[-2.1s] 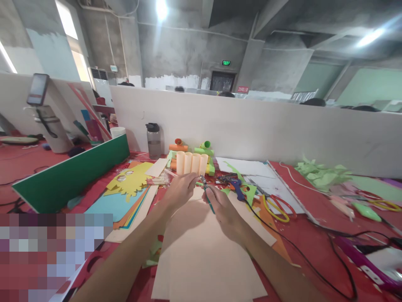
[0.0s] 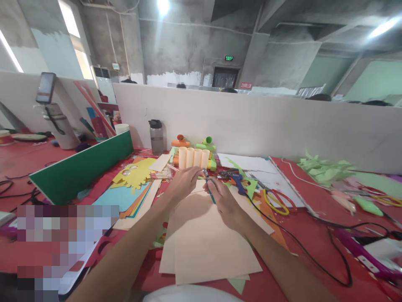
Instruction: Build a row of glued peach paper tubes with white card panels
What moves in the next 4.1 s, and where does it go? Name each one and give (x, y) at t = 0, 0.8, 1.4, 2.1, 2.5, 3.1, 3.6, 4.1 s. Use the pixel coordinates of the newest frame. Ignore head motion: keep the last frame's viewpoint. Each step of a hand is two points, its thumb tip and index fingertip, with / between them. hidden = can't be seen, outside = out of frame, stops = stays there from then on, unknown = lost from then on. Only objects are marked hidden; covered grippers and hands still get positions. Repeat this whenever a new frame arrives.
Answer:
teal-handled cutting pliers: (210, 190) (210, 190) (210, 190) (214, 180) (201, 199) (206, 212) stops
left hand: (199, 172)/(203, 173) (199, 171)/(202, 173) (199, 172)/(203, 173) (195, 168)/(199, 168) (195, 171)/(196, 172) (209, 180)/(209, 182) (205, 177)/(205, 180) (206, 179)/(205, 182)
right hand: (209, 180)/(205, 186) (208, 181)/(203, 184) (209, 182)/(203, 185) (210, 180)/(205, 177) (202, 203)/(200, 196) (210, 182)/(207, 176) stops

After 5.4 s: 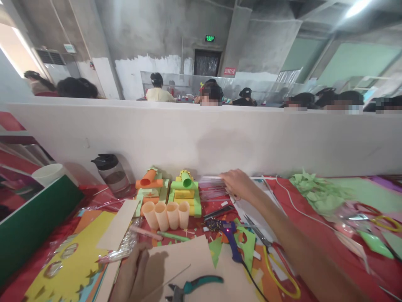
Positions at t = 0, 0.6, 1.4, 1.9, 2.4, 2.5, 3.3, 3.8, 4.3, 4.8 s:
row of peach paper tubes: (166, 216) (166, 216) (163, 219) (152, 253) (162, 299) (172, 286) (155, 279) (157, 284) stops
white card with gear drawing: (220, 177) (233, 155) (235, 194) (229, 212) (245, 270) (227, 270) (202, 268) stops
left hand: (148, 259)/(150, 248) (132, 245)/(138, 237) (157, 225)/(155, 210) (129, 254)/(135, 229) (143, 281)/(147, 266) (152, 274)/(155, 264) (136, 265)/(130, 269) (132, 272)/(130, 270) (135, 273)/(129, 271) (135, 278)/(127, 288)
right hand: (225, 181)/(221, 182) (252, 145)/(252, 148) (280, 217)/(288, 211) (259, 254)/(264, 235) outside/(291, 266) outside/(265, 265) (232, 291)/(230, 258) (229, 294)/(229, 256) (230, 290)/(230, 255) (231, 290)/(230, 254)

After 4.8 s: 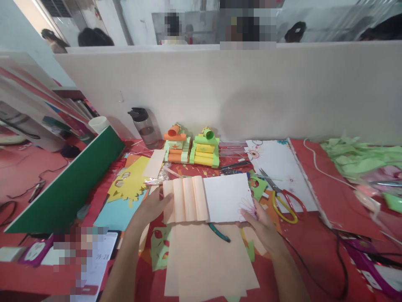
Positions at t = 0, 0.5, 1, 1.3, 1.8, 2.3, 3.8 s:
row of peach paper tubes: (185, 200) (182, 201) (188, 204) (211, 194) (215, 190) (210, 185) (200, 189)
white card with gear drawing: (218, 198) (216, 200) (214, 194) (197, 195) (194, 191) (192, 191) (196, 195)
left hand: (172, 192)/(166, 198) (170, 193)/(166, 194) (180, 187)/(174, 188) (207, 173)/(202, 169) (209, 165)/(206, 164) (205, 161)/(204, 161) (192, 167)/(188, 168)
right hand: (241, 207)/(243, 191) (242, 208)/(243, 191) (242, 197)/(239, 183) (236, 187)/(230, 173) (230, 176)/(220, 163) (225, 176)/(218, 159) (228, 173)/(223, 159)

